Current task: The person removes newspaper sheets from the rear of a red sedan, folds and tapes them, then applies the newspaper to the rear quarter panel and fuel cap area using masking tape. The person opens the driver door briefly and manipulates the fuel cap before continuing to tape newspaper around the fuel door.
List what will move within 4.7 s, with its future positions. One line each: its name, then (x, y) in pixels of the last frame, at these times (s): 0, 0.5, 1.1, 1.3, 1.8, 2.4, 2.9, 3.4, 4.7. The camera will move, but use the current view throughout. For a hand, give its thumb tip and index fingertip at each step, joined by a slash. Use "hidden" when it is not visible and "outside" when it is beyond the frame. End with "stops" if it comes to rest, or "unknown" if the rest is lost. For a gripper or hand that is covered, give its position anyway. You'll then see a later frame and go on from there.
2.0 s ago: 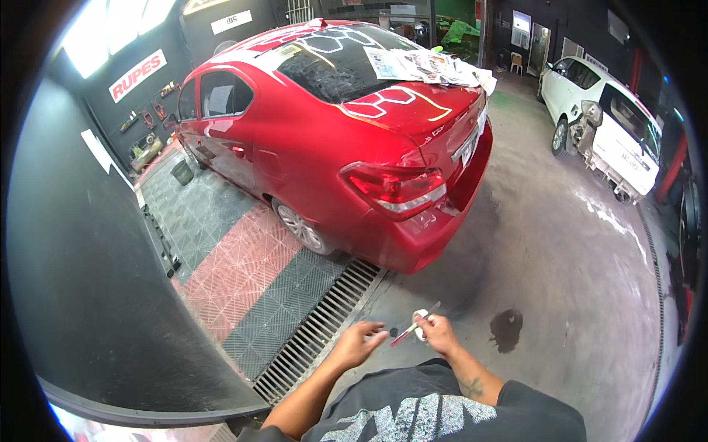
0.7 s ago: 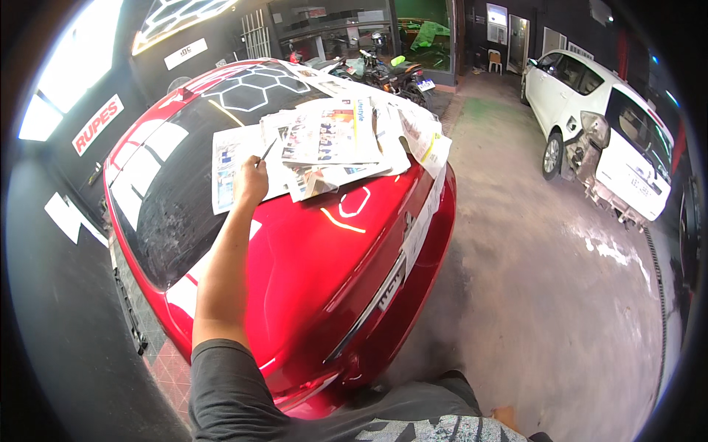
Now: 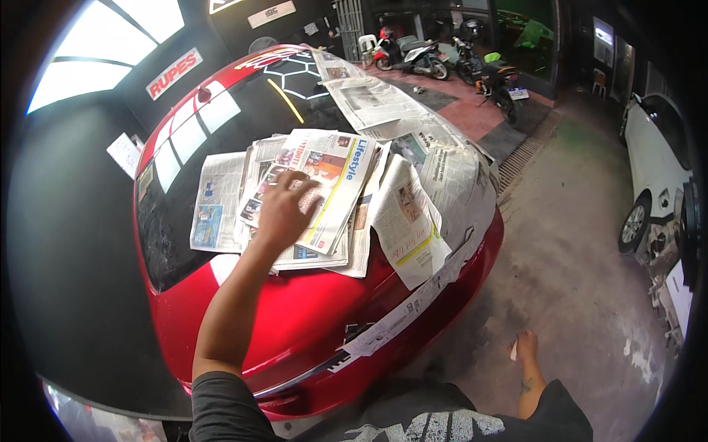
long newspaper sheet: (407, 221) (422, 210) (267, 162) (198, 180) (249, 239) (479, 256) (491, 214) (492, 205) (498, 207)
masking tape roll: (514, 350) (485, 324) (486, 303) (487, 302) (497, 261) hidden hidden hidden hidden
slim utility knife: (258, 184) (297, 186) (297, 186) (297, 186) (297, 186) (297, 186) hidden hidden hidden
stack of newspapers: (310, 199) (310, 199) (310, 199) (310, 199) (310, 199) (310, 199) (299, 192) (302, 197) (281, 202)
left hand: (316, 202)/(317, 184) (369, 210)/(382, 197) (186, 157)/(182, 150) (132, 182)/(125, 175) (202, 160)/(201, 154) (402, 215)/(375, 167) (340, 189)/(331, 193) (290, 186)/(296, 185) (237, 176)/(233, 168)
right hand: (519, 334)/(518, 334) (484, 309)/(486, 309) (483, 293)/(484, 293) (484, 291)/(484, 290) (466, 279)/(476, 255) (520, 235)/(518, 218) (518, 184)/(507, 177) (515, 174)/(501, 169) (525, 180)/(512, 176)

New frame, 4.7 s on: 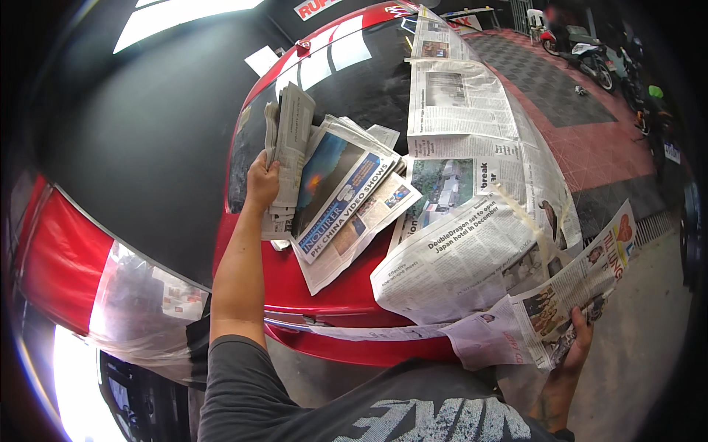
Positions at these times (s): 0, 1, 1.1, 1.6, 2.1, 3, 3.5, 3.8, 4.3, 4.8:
long newspaper sheet: (531, 312) (526, 314) (529, 315) (531, 314) (532, 312) (558, 318) (561, 287) (519, 300) (297, 380) (238, 415)
masking tape roll: hidden hidden hidden hidden hidden hidden hidden hidden (383, 348) (282, 358)
stack of newspapers: (326, 186) (325, 189) (325, 187) (327, 189) (330, 190) (344, 195) (342, 202) (324, 181) stops
left hand: (277, 161)/(278, 150) (372, 181)/(365, 170) (360, 170)/(356, 166) (306, 153)/(307, 151) (326, 158)/(327, 132) (364, 118)/(365, 117) (375, 124)/(374, 114) (388, 278)/(383, 195) (255, 398)/(250, 389) (206, 435)/(201, 427)
right hand: (579, 309)/(578, 285) (572, 311)/(575, 286) (576, 313)/(579, 289) (578, 311)/(581, 288) (582, 309)/(583, 286) (589, 322)/(594, 302) (576, 297)/(577, 277) (504, 343)/(503, 312) (377, 406)/(366, 382) (296, 385)/(296, 380)

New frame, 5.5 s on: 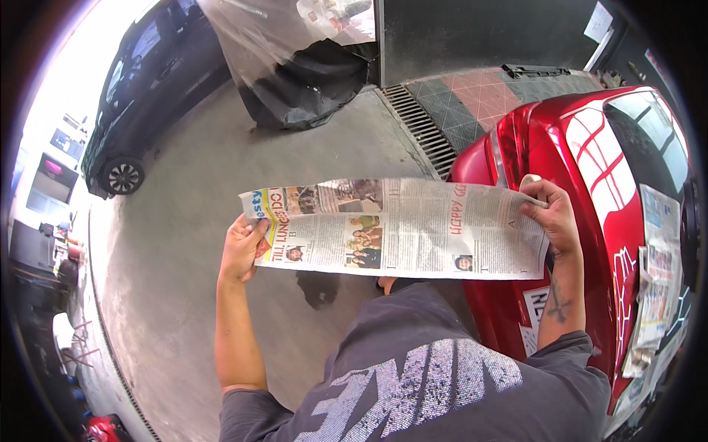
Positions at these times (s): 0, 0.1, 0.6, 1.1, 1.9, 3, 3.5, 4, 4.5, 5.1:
long newspaper sheet: (393, 229) (381, 191) (363, 102) (370, 58) (448, 26) (454, 14) (462, 11) (478, 14) (468, 13) (459, 24)
masking tape roll: (531, 182) (518, 159) (463, 84) (449, 73) (497, 44) (461, 18) hidden hidden hidden hidden
left hand: (265, 219)/(269, 214) (251, 188)/(254, 182) (257, 107)/(252, 106) (310, 42)/(319, 38) (402, 21)/(399, 20) (456, 10)/(456, 11) (455, 14)/(473, 19) (469, 14)/(480, 19) (447, 23)/(479, 19) (449, 19)/(450, 28)
right hand: (517, 212)/(520, 195) (499, 192)/(497, 173) (459, 93)/(459, 90) (447, 77)/(449, 75) (509, 36)/(516, 46) (449, 19)/(464, 21) (476, 2)/(482, 3) (478, 10)/(482, 14) (475, 4)/(482, 6) (480, 22)/(489, 30)

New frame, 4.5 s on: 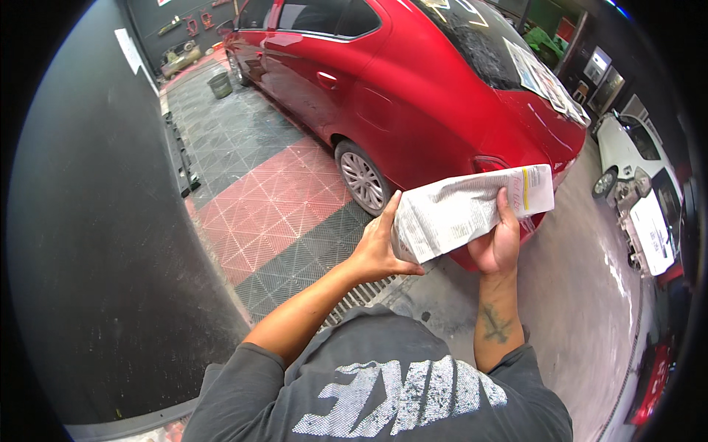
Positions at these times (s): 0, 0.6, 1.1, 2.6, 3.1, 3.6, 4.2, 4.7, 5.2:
long newspaper sheet: (465, 210) (443, 236) (440, 186) (424, 173) (398, 138) (381, 138) (383, 129) (387, 129) (390, 145)
left hand: (417, 262)/(396, 192) (360, 259)/(367, 260) (440, 223)/(426, 158) (402, 68)/(402, 72) (354, 25)/(352, 29) (321, 30)/(321, 35) (333, 16)/(332, 20) (336, 11)/(334, 15) (378, 70)/(384, 76)
right hand: (505, 189)/(488, 176) (524, 198)/(525, 188) (434, 184)/(445, 169) (430, 207)/(421, 199) (425, 228)/(420, 226) (426, 239)/(427, 238) (417, 249)/(419, 237) (418, 257)/(423, 249) (414, 263)/(417, 253)

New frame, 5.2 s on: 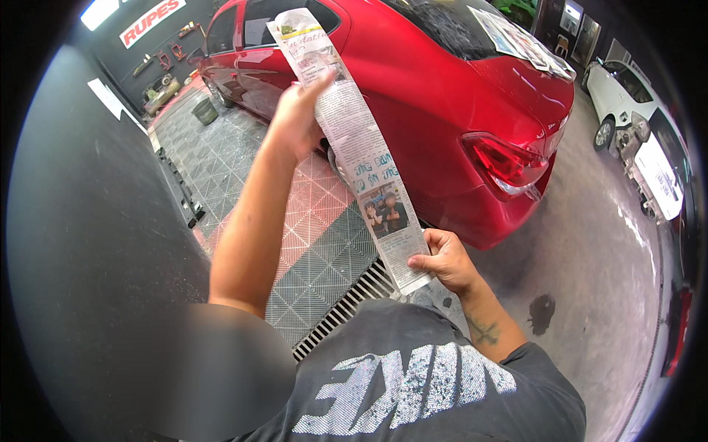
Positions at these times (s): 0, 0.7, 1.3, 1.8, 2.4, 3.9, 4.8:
long newspaper sheet: (357, 146) (366, 147) (370, 144) (368, 148) (364, 149) (414, 120) (357, 159)
masking tape roll: hidden (427, 241) (425, 242) (424, 242) (425, 243) (451, 118) (421, 93)
left hand: (327, 72)/(337, 76) (358, 140)/(364, 137) (363, 137)/(369, 135) (359, 136)/(367, 133) (353, 133)/(363, 134) (395, 161)/(403, 160) (341, 152)/(340, 161)
right hand: (409, 262)/(411, 250) (406, 266)/(408, 255) (404, 270)/(403, 256) (408, 261)/(407, 253) (408, 270)/(416, 261) (441, 77)/(434, 81) (388, 96)/(384, 105)

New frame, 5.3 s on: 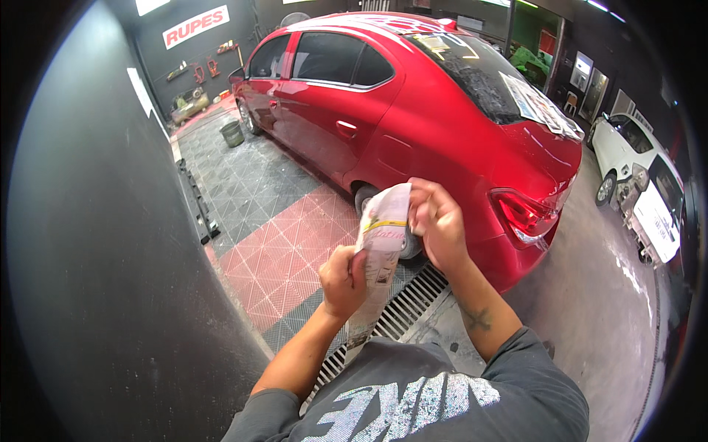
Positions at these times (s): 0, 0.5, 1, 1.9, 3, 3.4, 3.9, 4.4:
long newspaper sheet: (378, 256) (295, 274) (269, 221) (258, 135) (244, 162) (248, 177) (262, 180) (260, 158)
masking tape roll: (411, 211) (324, 265) (294, 215) (286, 150) (303, 207) (327, 222) (331, 232) (326, 216)
left hand: (363, 252)/(360, 254) (278, 285)/(273, 290) (252, 212)/(246, 216) (261, 131)/(262, 131) (237, 142)/(240, 142) (235, 157)/(239, 158) (247, 154)/(251, 156) (256, 146)/(261, 144)
right hand: (412, 209)/(405, 200) (312, 294)/(311, 290) (284, 233)/(284, 234) (272, 156)/(273, 160) (285, 213)/(289, 216) (307, 225)/(311, 230) (319, 220)/(330, 222) (299, 227)/(303, 226)

